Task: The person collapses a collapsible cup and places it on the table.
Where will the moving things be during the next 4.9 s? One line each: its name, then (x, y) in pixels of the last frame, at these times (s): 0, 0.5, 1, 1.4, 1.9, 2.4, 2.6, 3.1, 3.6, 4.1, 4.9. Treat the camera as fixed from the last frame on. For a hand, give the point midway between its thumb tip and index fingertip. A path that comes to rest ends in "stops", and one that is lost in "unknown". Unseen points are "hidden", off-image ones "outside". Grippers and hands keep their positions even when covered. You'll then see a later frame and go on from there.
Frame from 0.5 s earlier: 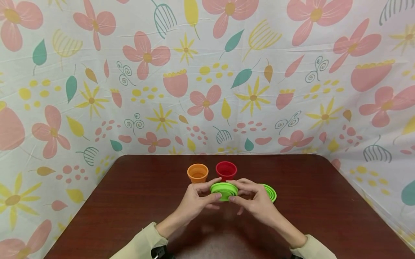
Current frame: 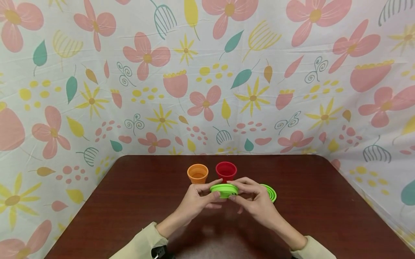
green collapsible cup: (224, 190) (224, 193) (224, 193) (224, 194) (223, 197) (222, 198) (221, 198) (218, 198) (216, 201) stops
left hand: (229, 187) (229, 188) (229, 190) (228, 192) (230, 195) (229, 198) (226, 197) (220, 195) (216, 197) stops
right hand: (235, 190) (234, 192) (235, 191) (234, 193) (232, 196) (229, 197) (228, 197) (225, 197) (224, 199) (223, 201) (222, 204)

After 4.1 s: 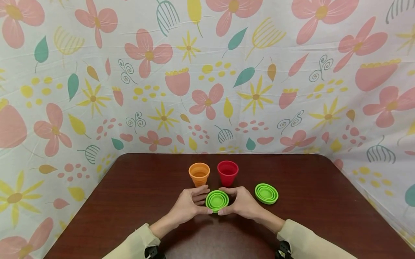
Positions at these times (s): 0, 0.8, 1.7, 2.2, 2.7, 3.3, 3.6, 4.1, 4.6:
left hand: (217, 197) (217, 198) (216, 199) (218, 194) (217, 196) (201, 180) (198, 175) (199, 172) (200, 171)
right hand: (225, 200) (224, 203) (225, 203) (225, 201) (222, 197) (216, 178) (215, 174) (213, 172) (211, 171)

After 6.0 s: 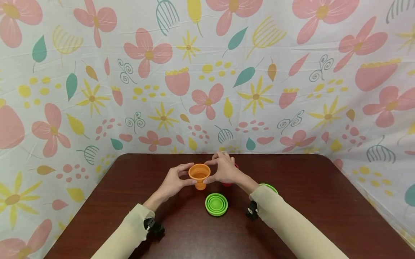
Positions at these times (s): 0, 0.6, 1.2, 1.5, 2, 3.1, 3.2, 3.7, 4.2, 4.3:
orange collapsible cup: (200, 176) (203, 177) (210, 183) (214, 186) (218, 188) (220, 191) (219, 191) (220, 193) (220, 196) (220, 197)
left hand: (202, 172) (205, 174) (212, 179) (216, 181) (219, 183) (221, 184) (220, 185) (221, 187) stops
right hand: (210, 174) (214, 175) (221, 179) (225, 182) (229, 186) (231, 187) stops

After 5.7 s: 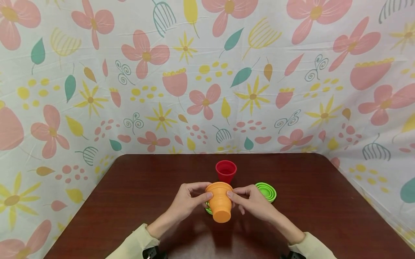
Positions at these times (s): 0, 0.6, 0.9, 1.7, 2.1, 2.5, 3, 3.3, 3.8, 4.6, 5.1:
orange collapsible cup: (220, 201) (218, 201) (218, 201) (217, 195) (217, 195) (219, 193) (221, 192) (219, 191) stops
left hand: (220, 190) (220, 192) (220, 193) (220, 187) (219, 186) (219, 184) (222, 187) (222, 186) (220, 182) (224, 186) (225, 187)
right hand: (234, 198) (231, 190) (230, 191) (232, 188) (231, 188) (233, 186) (233, 185) (232, 185) (230, 186) stops

